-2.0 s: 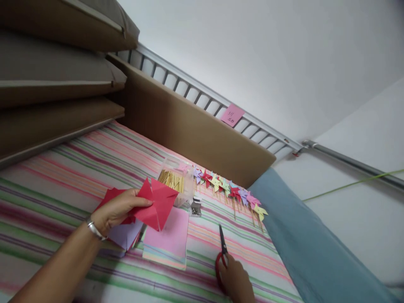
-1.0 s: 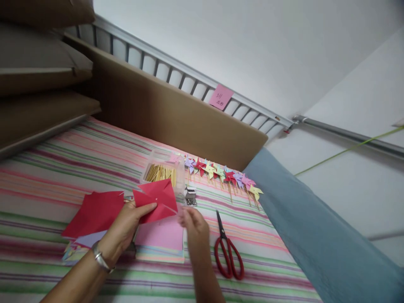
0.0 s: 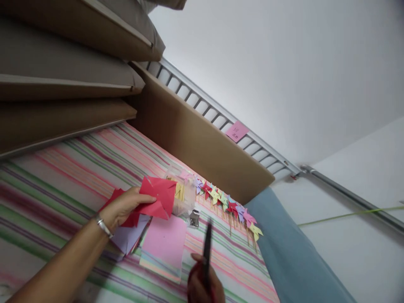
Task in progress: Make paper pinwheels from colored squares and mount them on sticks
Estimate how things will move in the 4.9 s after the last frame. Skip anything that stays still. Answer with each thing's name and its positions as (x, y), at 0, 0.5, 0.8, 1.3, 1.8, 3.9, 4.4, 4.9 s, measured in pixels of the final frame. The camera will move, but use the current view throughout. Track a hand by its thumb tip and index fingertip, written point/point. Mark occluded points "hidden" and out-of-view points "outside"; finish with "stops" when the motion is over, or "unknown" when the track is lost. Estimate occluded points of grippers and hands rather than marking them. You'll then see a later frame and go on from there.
red paper square (pinwheel): (158, 196) (157, 200) (160, 203) (158, 204) (160, 206) (157, 188) (168, 199) (177, 208)
red-handled scissors: (193, 263) (175, 256) (172, 262) (169, 263) (168, 263) (217, 281) stops
left hand: (160, 199)/(160, 198) (157, 202)/(158, 202) (160, 206)/(160, 205) (159, 207)/(159, 203) (161, 209)/(163, 206) (157, 192)/(156, 191) unknown

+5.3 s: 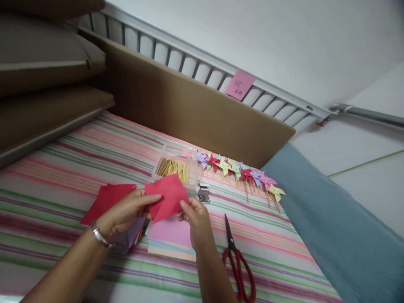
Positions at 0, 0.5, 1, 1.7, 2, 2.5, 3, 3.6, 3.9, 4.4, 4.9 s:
red paper square (pinwheel): (166, 197) (162, 191) (163, 191) (170, 196) (171, 197) (171, 200) (172, 198) (172, 199) (171, 200) (173, 210) (177, 211)
left hand: (164, 197)/(166, 200) (166, 192)/(163, 189) (168, 194)/(163, 194) (172, 199)/(172, 200) (171, 198)/(171, 200) (173, 201)/(174, 201) (173, 201)/(168, 208) (179, 210)/(176, 204) (177, 205)/(174, 204) (177, 214)/(179, 205) (180, 212)/(178, 211)
right hand: (180, 200)/(179, 205) (176, 207)/(169, 200) (166, 215)/(156, 210) (170, 209)/(167, 212) (172, 208)/(169, 211) (175, 207)/(171, 209) (176, 204)/(175, 209) (177, 203)/(177, 208) (176, 204)/(176, 208) (178, 210)/(185, 187) (179, 209)/(186, 189)

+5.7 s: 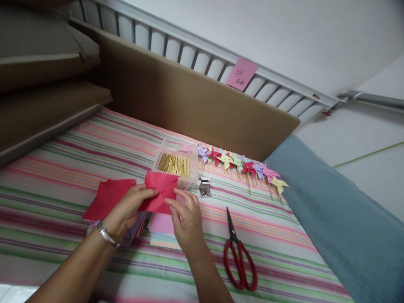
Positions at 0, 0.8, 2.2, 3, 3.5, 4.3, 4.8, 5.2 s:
red paper square (pinwheel): (160, 193) (166, 195) (177, 210) (186, 203) (179, 202) (160, 194) stops
left hand: (163, 192)/(156, 192) (169, 198)/(163, 197) (175, 216)/(173, 216) (182, 203)/(180, 198) (180, 201)/(180, 201) (163, 194)/(158, 193) (161, 193)/(158, 192) (163, 194)/(160, 194)
right hand: (175, 206)/(164, 201) (173, 205)/(169, 206) (185, 212)/(188, 189) (188, 202)/(190, 193) (180, 200)/(184, 193) (176, 207)/(177, 188) (175, 207)/(166, 200) (169, 210)/(165, 211)

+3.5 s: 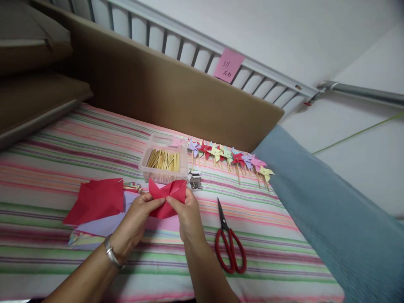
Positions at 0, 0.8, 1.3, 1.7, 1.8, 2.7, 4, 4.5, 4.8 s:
red paper square (pinwheel): (167, 198) (147, 191) (145, 191) (147, 192) (148, 193) (156, 199) (173, 200) (167, 198) (162, 198)
left hand: (168, 197)/(168, 196) (149, 190)/(145, 191) (147, 190)/(144, 189) (149, 191)/(147, 191) (152, 193)/(150, 193) (162, 202)/(160, 199) unknown
right hand: (167, 196)/(173, 188) (165, 203)/(164, 183) (163, 202)/(153, 196) (157, 206)/(152, 208) (157, 206)/(153, 207) (163, 203)/(161, 206) (175, 200)/(178, 186) (169, 197)/(175, 187) (166, 200)/(172, 188)

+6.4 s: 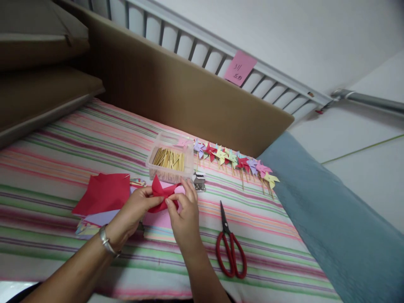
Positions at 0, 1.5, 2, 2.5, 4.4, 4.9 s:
red paper square (pinwheel): (163, 195) (166, 197) (152, 184) (137, 171) hidden hidden
right hand: (170, 199)/(167, 202) (167, 202)/(166, 200) (198, 189)/(194, 191) (206, 187)/(201, 190) (193, 184)/(196, 184) (192, 182)/(193, 184)

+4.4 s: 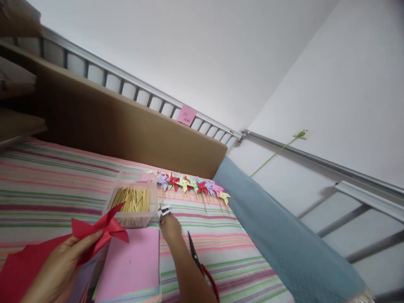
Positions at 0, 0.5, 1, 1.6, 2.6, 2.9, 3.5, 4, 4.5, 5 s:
red paper square (pinwheel): hidden hidden hidden (104, 228) (103, 231) (105, 232) (104, 232) (104, 232) (109, 233) (131, 240)
small metal pin: hidden hidden (141, 250) (139, 252) (133, 260) (133, 258) (134, 259) (135, 257) (142, 247) (139, 252)
right hand: (160, 222)/(163, 221) (159, 219)/(160, 222) (147, 251)/(141, 248) (145, 254)/(137, 253) (139, 257)/(130, 261) (143, 255)/(132, 258) (140, 256)/(132, 258) (139, 257)/(132, 257) (147, 247)/(141, 251) (143, 252)/(139, 256)

